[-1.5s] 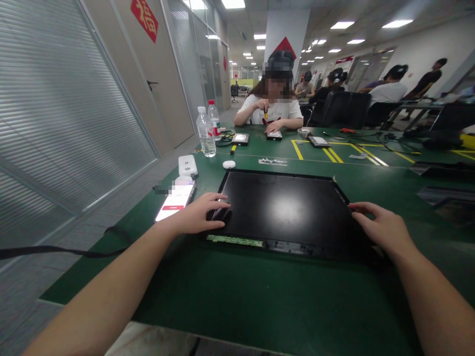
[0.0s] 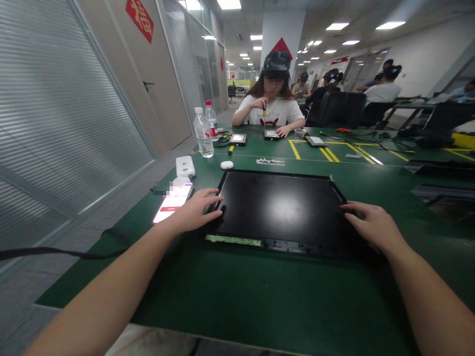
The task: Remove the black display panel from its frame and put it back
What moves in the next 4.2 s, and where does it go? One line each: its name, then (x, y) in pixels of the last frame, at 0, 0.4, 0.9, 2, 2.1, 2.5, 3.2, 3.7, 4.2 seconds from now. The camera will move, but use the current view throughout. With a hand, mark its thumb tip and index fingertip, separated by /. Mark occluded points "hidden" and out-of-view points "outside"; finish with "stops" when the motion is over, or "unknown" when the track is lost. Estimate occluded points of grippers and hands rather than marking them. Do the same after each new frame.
left hand: (221, 212)/(222, 202) (214, 204)/(219, 197) (213, 204)/(220, 197) (213, 205)/(218, 200) (213, 206)/(220, 200) (216, 198)/(223, 189) (218, 196)/(219, 184) (221, 197)/(215, 186) (225, 202)/(225, 188)
right hand: (344, 212)/(340, 209) (351, 217)/(345, 212) (357, 225)/(344, 212) stops

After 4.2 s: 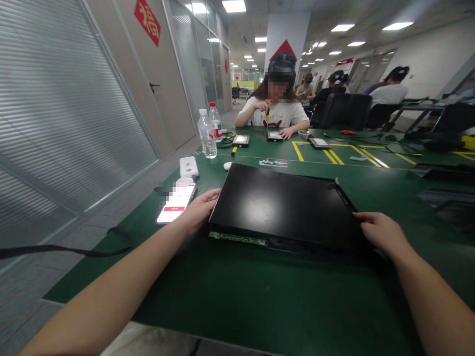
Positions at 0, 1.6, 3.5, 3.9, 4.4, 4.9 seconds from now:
black display panel: (285, 205) (290, 194) (409, 197) (401, 201) stops
left hand: (228, 203)/(228, 190) (224, 194)/(226, 179) (230, 217)/(237, 207) stops
right hand: (363, 226)/(351, 217) (366, 209)/(365, 201) (404, 216)/(417, 214) (394, 220)/(405, 216) stops

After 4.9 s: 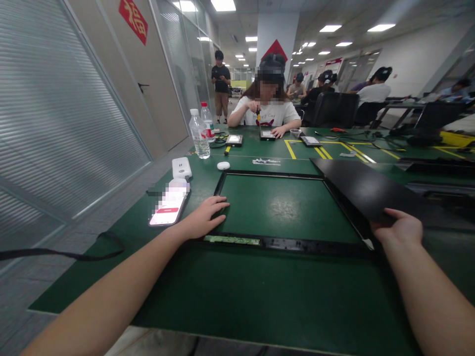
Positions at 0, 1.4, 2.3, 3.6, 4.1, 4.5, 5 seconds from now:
black display panel: (386, 193) (297, 198) (268, 192) (278, 201) stops
left hand: (226, 216)/(231, 206) (209, 194)/(219, 184) (203, 187)/(209, 178) (219, 195)/(225, 186) (221, 198)/(227, 189) stops
right hand: (381, 211)/(392, 207) (374, 206)/(384, 200) (353, 207)/(350, 198) (355, 205)/(357, 206) (352, 209)/(353, 212) (352, 209)/(353, 213) (346, 209)/(350, 213)

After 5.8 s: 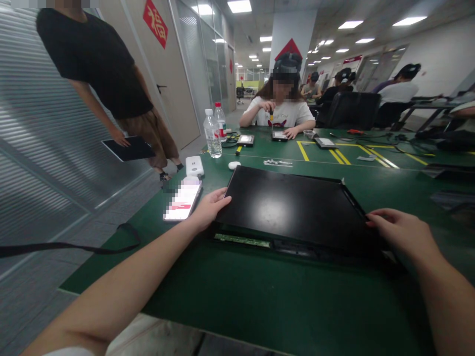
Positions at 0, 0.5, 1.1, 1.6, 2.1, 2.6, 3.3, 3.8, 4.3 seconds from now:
left hand: (236, 200)/(236, 189) (235, 200)/(236, 190) (235, 202)/(233, 191) (233, 208)/(230, 198) (232, 209)/(231, 200) (233, 210)/(232, 196) (233, 233)/(242, 216) (235, 233)/(242, 222) (232, 209)/(235, 202)

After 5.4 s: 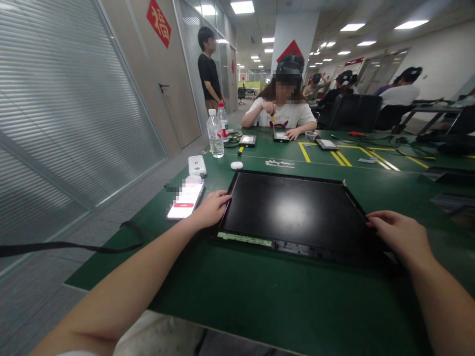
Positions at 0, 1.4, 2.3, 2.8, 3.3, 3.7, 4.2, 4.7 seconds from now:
black display panel: (295, 212) (293, 206) (292, 205) (291, 204) (291, 205) (290, 204) (290, 202) (293, 199)
left hand: (225, 204)/(233, 198) (229, 199)/(230, 188) (231, 201)/(224, 185) (233, 197)/(236, 187) (232, 198)/(236, 191) (237, 203)/(238, 193) (237, 198)/(237, 184) (236, 195)/(236, 179)
right hand: (371, 218)/(367, 221) (369, 223)/(369, 225) (368, 223)/(369, 225) (368, 223)/(368, 225) (366, 222)/(366, 224) (365, 222)/(365, 224) (365, 221)/(365, 220) (364, 211)/(362, 213)

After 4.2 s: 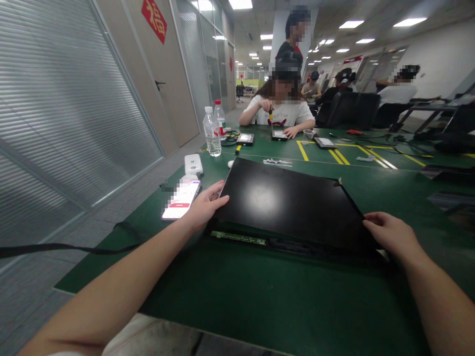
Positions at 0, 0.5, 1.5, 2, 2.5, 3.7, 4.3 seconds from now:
black display panel: (288, 202) (290, 198) (351, 184) (382, 191) (416, 198) (395, 199) (406, 192)
left hand: (234, 198)/(234, 183) (232, 195)/(233, 179) (229, 205)/(233, 195) (234, 213)/(235, 201) (234, 213)/(236, 202) (232, 212)/(235, 201) (231, 211)/(235, 199)
right hand: (363, 220)/(362, 218) (361, 210)/(360, 212) (415, 211)/(427, 207) unknown

